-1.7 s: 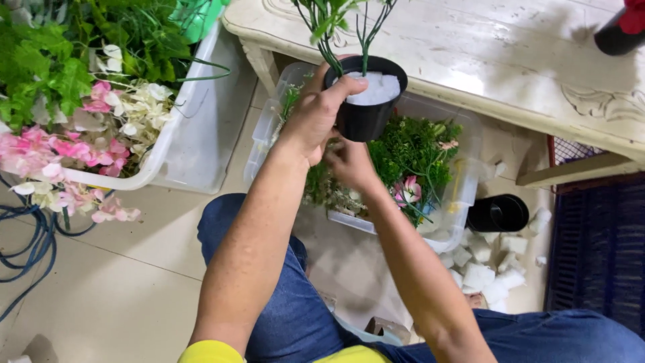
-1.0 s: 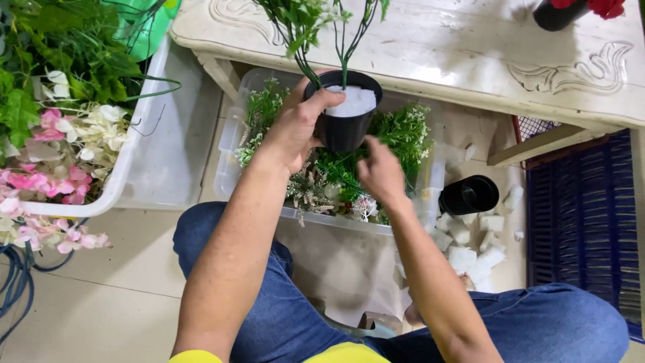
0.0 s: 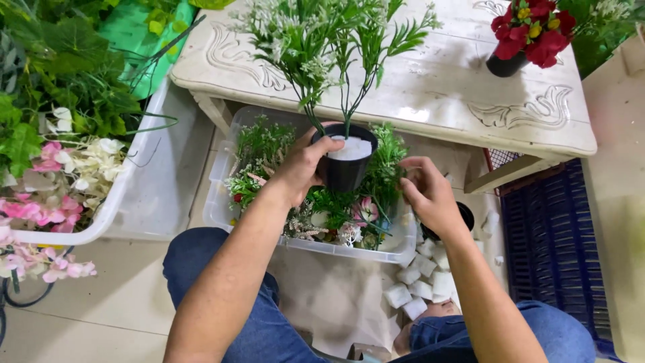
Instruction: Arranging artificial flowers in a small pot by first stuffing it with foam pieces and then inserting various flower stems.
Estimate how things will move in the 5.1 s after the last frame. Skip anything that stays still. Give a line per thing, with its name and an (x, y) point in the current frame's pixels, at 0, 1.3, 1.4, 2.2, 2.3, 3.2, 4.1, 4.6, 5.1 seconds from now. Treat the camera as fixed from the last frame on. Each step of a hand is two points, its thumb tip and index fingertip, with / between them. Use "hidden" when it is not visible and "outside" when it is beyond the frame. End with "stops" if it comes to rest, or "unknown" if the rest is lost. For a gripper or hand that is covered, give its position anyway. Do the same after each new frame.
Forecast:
small black pot with foam and greenery: (348, 159) (366, 172) (366, 175) (388, 187) (390, 189) (397, 201) (391, 200) stops
green stem with tiny white flowers: (385, 166) (499, 102) (501, 101) (548, 91) (544, 97) (503, 128) (492, 114) (499, 106) (509, 107)
left hand: (347, 137)/(347, 126) (386, 200)/(360, 143) (388, 203)/(366, 149) (406, 222)/(375, 156) (403, 218)/(377, 161) (405, 235)/(387, 178) (410, 229)/(383, 178) stops
right hand: (407, 185)/(401, 165) (437, 165)/(438, 150) (441, 166)/(443, 153) (453, 149)/(458, 134) (456, 148)/(458, 134) (429, 139)/(427, 125) (410, 145)/(405, 147) (402, 158)/(397, 153) (400, 167)/(395, 158)

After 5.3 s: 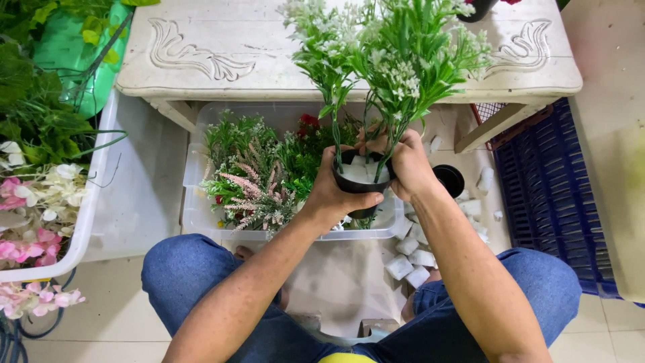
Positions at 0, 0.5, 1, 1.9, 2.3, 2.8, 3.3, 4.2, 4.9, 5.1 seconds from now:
small black pot with foam and greenery: (363, 173) (360, 167) (356, 164) (360, 177) (358, 181) (356, 183) (354, 186) (357, 186) (349, 161) (351, 141)
green stem with tiny white flowers: (428, 52) (418, 38) (372, 23) (371, 68) (373, 70) (367, 75) (371, 82) (368, 84) (360, 39) (365, 3)
left hand: (383, 200)/(355, 152) (376, 191)/(354, 144) (359, 184)/(356, 130) (342, 151)/(347, 142) (335, 149)/(337, 138) (321, 141)/(350, 131) (315, 141)/(354, 136) (336, 144)/(355, 146) (339, 112)/(337, 95) (347, 89)/(341, 73)
right hand: (367, 142)/(367, 138) (371, 134)/(367, 127) (373, 148)/(365, 144) (383, 150)/(384, 158) (390, 135)/(372, 136) (405, 133)/(378, 132) (413, 136)/(386, 153) (384, 133)/(365, 139) (357, 169)/(356, 135) (364, 138)/(365, 108)

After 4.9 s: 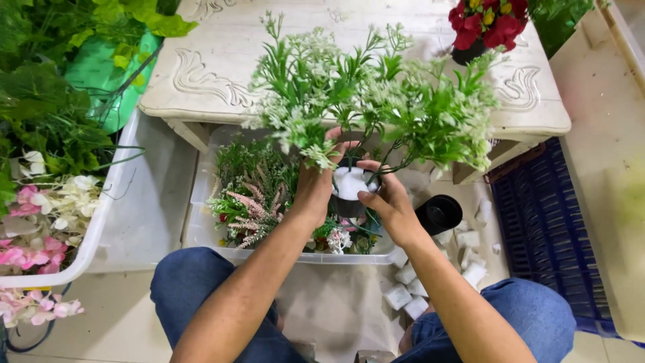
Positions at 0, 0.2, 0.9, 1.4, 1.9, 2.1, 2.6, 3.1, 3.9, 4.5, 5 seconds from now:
small black pot with foam and greenery: (352, 189) (354, 170) (360, 93) (356, 79) (358, 85) (358, 84) (361, 82) (362, 80) (343, 177) (310, 205) (308, 198)
green stem with tiny white flowers: (365, 79) (370, 49) outside outside outside (380, 1) (382, 0) outside (359, 83) (305, 113) (304, 100)
left hand: (344, 143)/(342, 127) (352, 123)/(346, 108) (366, 87)/(346, 52) (371, 70)/(335, 63) (371, 80)/(340, 61) (365, 79)/(336, 60) (373, 90)/(341, 67) (377, 83)/(347, 65) (369, 178)/(337, 157) (326, 199)/(304, 190) (322, 195)/(301, 185)
right hand: (359, 196)/(359, 164) (366, 167)/(368, 140) (388, 86)/(385, 71) (382, 77)/(381, 60) (382, 83)/(390, 70) (381, 81)/(388, 68) (376, 85)/(380, 73) (376, 81)/(378, 71) (371, 174)/(362, 170) (341, 242)/(344, 236) (349, 237)/(353, 231)

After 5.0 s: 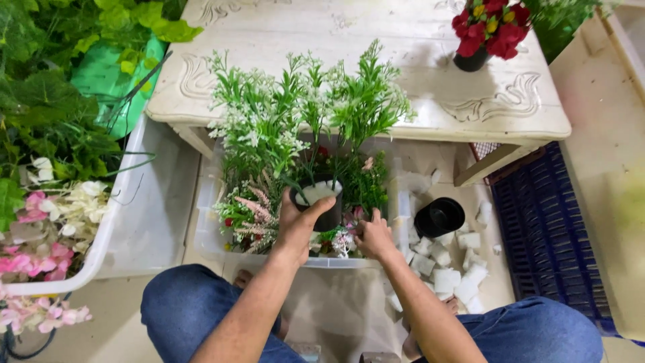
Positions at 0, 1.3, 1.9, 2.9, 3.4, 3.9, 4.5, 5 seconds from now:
small black pot with foam and greenery: (319, 201) (295, 182) (295, 179) (293, 176) (314, 188) (335, 213) (342, 212) (343, 213)
green stem with tiny white flowers: (314, 101) (286, 79) (278, 72) (285, 66) (316, 73) (342, 91) (375, 106) (365, 99)
red artificial flower stem: (319, 154) (319, 154) (314, 149) (364, 161) (344, 192) (335, 177) (372, 175) (353, 164)
left hand: (334, 198)/(311, 187) (314, 186)/(284, 165) (315, 184)/(287, 166) (320, 178)/(287, 167) (348, 197)/(339, 188) (368, 221)/(340, 185) (375, 226)/(342, 198) (368, 230)/(345, 194)
right hand: (355, 239)/(359, 233) (308, 237)/(306, 226) (321, 177)/(328, 164) (384, 187)/(387, 172) (362, 210)/(376, 214) (380, 195)/(371, 206) (365, 196)/(367, 203) (354, 196)/(350, 197)

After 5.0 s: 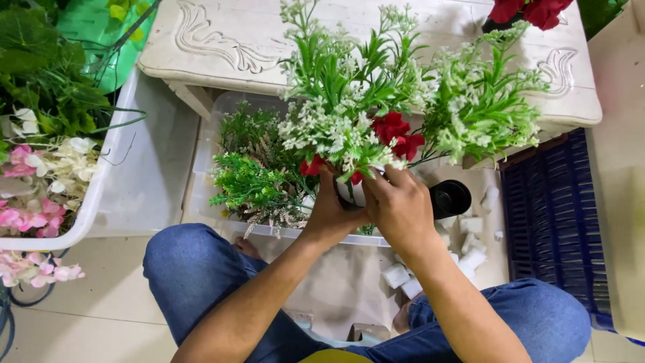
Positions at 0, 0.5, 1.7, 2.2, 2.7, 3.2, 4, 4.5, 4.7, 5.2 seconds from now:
small black pot with foam and greenery: (352, 192) (354, 192) (362, 191) (359, 191) (359, 190) (357, 195) (354, 183) (353, 183) (353, 181) (356, 160)
green stem with tiny white flowers: (388, 66) (392, 64) (401, 66) (397, 66) (396, 65) (390, 70) (392, 43) (392, 47) (387, 41) (389, 5)
red artificial flower stem: (383, 141) (379, 144) (366, 145) (357, 147) (353, 151) (355, 157) (355, 149) (355, 161) (350, 159) (333, 135)
left hand: (378, 212)/(356, 171) (383, 219)/(367, 182) (383, 228)/(356, 164) (382, 227)/(354, 164) (379, 229)/(355, 167) (376, 226)/(352, 169) (373, 197)/(365, 169) (376, 202)/(368, 165) (377, 202)/(370, 162) (378, 188)/(369, 148)
right hand: (366, 175)/(362, 176) (368, 169)/(361, 171) (377, 170)/(375, 161) (379, 172)/(375, 170) (380, 177)/(372, 170) (372, 179)/(362, 170) (365, 188)/(364, 171) (353, 201)/(360, 178) (357, 200)/(361, 162) (354, 182)/(379, 140)

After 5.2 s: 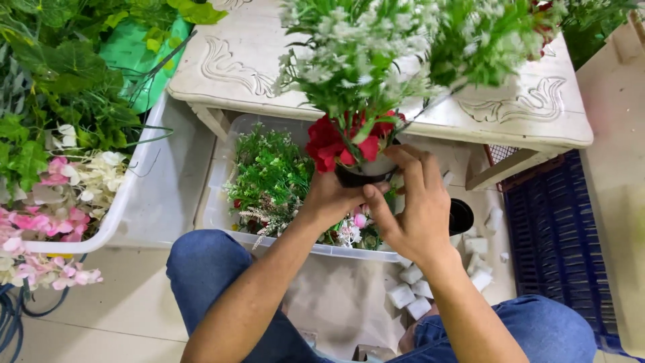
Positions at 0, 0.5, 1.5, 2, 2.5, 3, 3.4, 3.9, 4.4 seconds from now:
small black pot with foam and greenery: (365, 168) (381, 170) (385, 173) (375, 187) (378, 185) (379, 184) (380, 186) (379, 185) (371, 185)
green stem with tiny white flowers: (393, 40) (413, 25) (363, 49) (343, 64) (343, 64) (346, 65) (350, 69) (341, 64) (331, 65)
red artificial flower stem: (348, 139) (401, 149) (393, 148) (387, 161) (389, 154) (389, 157) (387, 163) (388, 162) (381, 158)
left hand: (384, 196)/(376, 160) (408, 192)/(383, 137) (404, 193)/(394, 151) (394, 193)/(366, 152) (397, 188)/(370, 151) (398, 195)/(365, 151) (394, 193)/(368, 168) (398, 200)/(387, 161) (395, 196)/(385, 162)
right hand: (363, 186)/(385, 149) (375, 188)/(413, 143) (416, 179)/(441, 149) (383, 184)/(381, 157) (376, 189)/(379, 171) (393, 187)/(384, 161) (391, 186)/(386, 178) (406, 176)/(434, 133) (397, 192)/(397, 172)

